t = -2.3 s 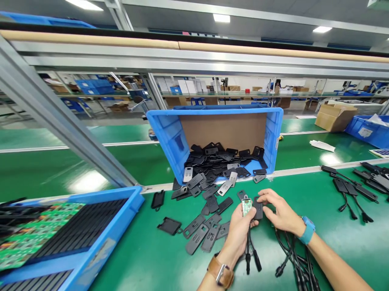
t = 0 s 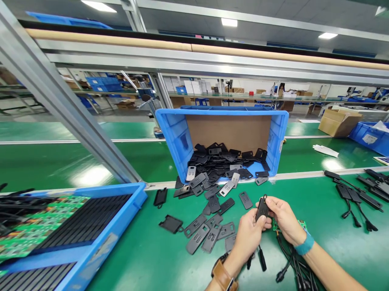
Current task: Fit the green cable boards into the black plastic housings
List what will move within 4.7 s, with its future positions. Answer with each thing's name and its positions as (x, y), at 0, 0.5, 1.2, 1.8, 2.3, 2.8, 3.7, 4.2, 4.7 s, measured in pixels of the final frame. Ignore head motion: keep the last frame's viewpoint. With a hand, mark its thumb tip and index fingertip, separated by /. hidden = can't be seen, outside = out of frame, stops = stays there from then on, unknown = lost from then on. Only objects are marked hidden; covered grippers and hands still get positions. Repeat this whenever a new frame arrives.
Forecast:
green cable board in black housing base: (263, 209) (294, 182) (314, 186) (326, 189) stops
black plastic housing cover: (263, 209) (294, 182) (314, 186) (326, 189) stops
black plastic housing base: (171, 224) (171, 224) (171, 224) (178, 224) (239, 197) (257, 216) (233, 205) (236, 208) (236, 208)
green circuit board with cables: (278, 222) (278, 222) (278, 222) (278, 222) (275, 222) (271, 216) (260, 209) (246, 211) (249, 215)
green circuit board with cables: (287, 225) (287, 225) (287, 225) (287, 225) (282, 220) (277, 214) (268, 208) (255, 211) (258, 213)
green circuit board with cables: (295, 227) (295, 227) (295, 227) (295, 227) (290, 220) (284, 213) (278, 207) (265, 211) (267, 213)
green circuit board with cables: (302, 226) (302, 226) (302, 226) (302, 226) hidden hidden (285, 206) (274, 209) (275, 213)
left hand: (271, 214)/(269, 216) (261, 205)/(261, 202) (230, 202)/(227, 194) (173, 222)/(176, 214) (239, 197)/(239, 193) (268, 211)/(264, 211) (237, 201)/(235, 193) (262, 208)/(259, 208) (267, 212)/(264, 210)
right hand: (268, 198)/(260, 204) (296, 177)/(286, 184) (308, 184)/(310, 178) (279, 210)/(285, 210) (278, 236)/(278, 215) (276, 227)/(276, 211) (279, 195)/(282, 204) (270, 195)/(271, 208) (269, 194)/(276, 208)

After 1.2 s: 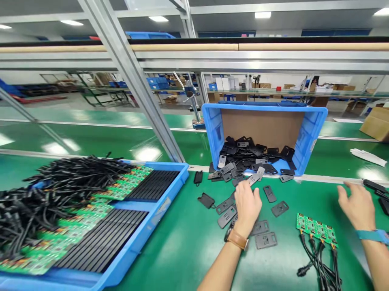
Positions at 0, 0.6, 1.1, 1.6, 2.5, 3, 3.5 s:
green cable board in black housing base: (346, 190) (361, 196) stops
black plastic housing cover: (346, 190) (361, 196) stops
black plastic housing base: (206, 200) (210, 199) (264, 186) (280, 207) (257, 193) (259, 197) (259, 197)
green circuit board with cables: (301, 221) (301, 221) (298, 218) (294, 210) (283, 201) (271, 200) (273, 204)
green circuit board with cables: (311, 226) (311, 226) (306, 218) (301, 210) (292, 202) (280, 202) (282, 205)
green circuit board with cables: (320, 230) (320, 230) (314, 220) (308, 210) (302, 203) (289, 203) (291, 206)
green circuit board with cables: (330, 234) (330, 234) hidden hidden (311, 204) (298, 204) (299, 208)
left hand: (255, 190)/(252, 183) (206, 197)/(208, 191) (264, 187)/(264, 184) (292, 205)/(287, 205) (261, 190)/(259, 183) (287, 201)/(282, 200) (292, 206)/(288, 203)
right hand: (338, 187)/(342, 182) (302, 207)/(308, 208) (299, 231)/(300, 212) (298, 221)/(300, 207) (304, 192)/(307, 202) (296, 190)/(294, 203) (295, 190)/(300, 204)

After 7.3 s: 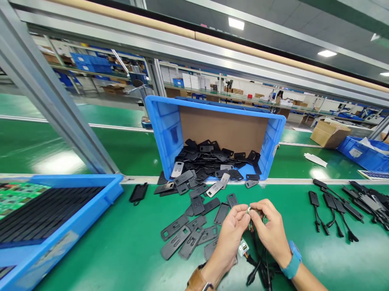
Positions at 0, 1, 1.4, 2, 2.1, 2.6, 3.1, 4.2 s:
black plastic housing base: (222, 213) (222, 213) (222, 213) (222, 213) (222, 213) (222, 209) (223, 204) (233, 212)
green circuit board with cables: (251, 215) (249, 213) (248, 213) (249, 218) (248, 217) (253, 214) (252, 213) (270, 225)
left hand: (250, 214)/(248, 208) (251, 215)/(248, 208) (252, 214)/(248, 206) (246, 211)/(248, 212) (246, 212)/(249, 211) (235, 206)/(238, 201) (225, 207)/(221, 198) (244, 210)/(242, 207)
right hand: (252, 211)/(249, 210) (252, 209)/(250, 214) (255, 210)/(255, 216) (254, 207)/(255, 217) (252, 210)/(253, 219) (252, 210)/(255, 220) (254, 208)/(256, 216) unknown

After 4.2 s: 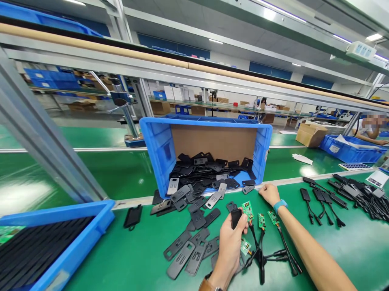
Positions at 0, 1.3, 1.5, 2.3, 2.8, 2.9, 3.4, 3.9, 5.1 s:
black plastic housing base: (236, 217) (230, 214) (229, 214) (233, 217) (239, 218) (240, 219) (243, 224) (243, 226) (236, 220)
green circuit board with cables: (247, 210) (238, 207) (237, 206) (241, 211) (248, 215) (249, 216) (245, 220) (244, 224) (236, 221)
left hand: (246, 213)/(243, 212) (241, 210)/(236, 212) (239, 209)/(234, 210) (244, 212)/(240, 209) (248, 217)/(246, 217) (248, 216)/(247, 217) (243, 213)/(245, 215) (243, 213)/(244, 216) (240, 215)/(238, 211)

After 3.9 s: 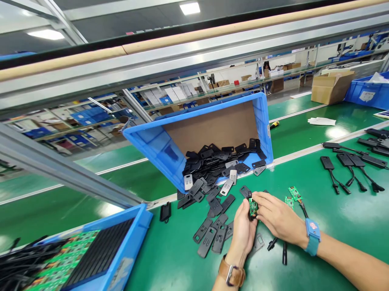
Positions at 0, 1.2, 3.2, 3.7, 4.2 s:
black plastic housing base: (252, 209) (244, 206) (303, 156) (303, 158) (266, 168)
green circuit board with cables: (253, 208) (244, 206) (303, 156) (303, 158) (267, 168)
left hand: (249, 199)/(254, 199) (246, 201)/(245, 196) unknown
right hand: (259, 217)/(257, 217) (255, 216)/(260, 224) (306, 160)/(305, 165) (305, 161)/(306, 164) (273, 173)/(273, 179)

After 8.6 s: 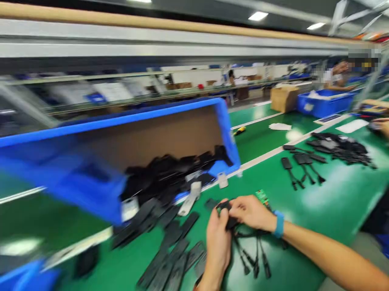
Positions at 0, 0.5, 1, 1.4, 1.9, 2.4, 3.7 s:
black plastic housing base: (225, 213) (225, 219) (224, 219) (218, 217) (218, 219) (220, 212) (279, 160)
green circuit board with cables: (224, 212) (224, 218) (224, 219) (218, 217) (218, 219) (220, 212) (279, 160)
black plastic housing cover: (228, 213) (227, 222) (224, 219) (218, 217) (218, 219) (220, 212) (279, 160)
left hand: (225, 211)/(225, 203) (226, 212)/(225, 205) (226, 213)/(225, 205) (217, 213)/(221, 204) (222, 212)/(222, 211) (223, 209)/(229, 203) (204, 210)/(208, 206)
right hand: (228, 214)/(232, 220) (226, 216)/(236, 223) (226, 215)/(234, 223) (223, 228)/(226, 230) (226, 226)/(232, 226) (222, 218)/(227, 222) (259, 194)/(270, 193)

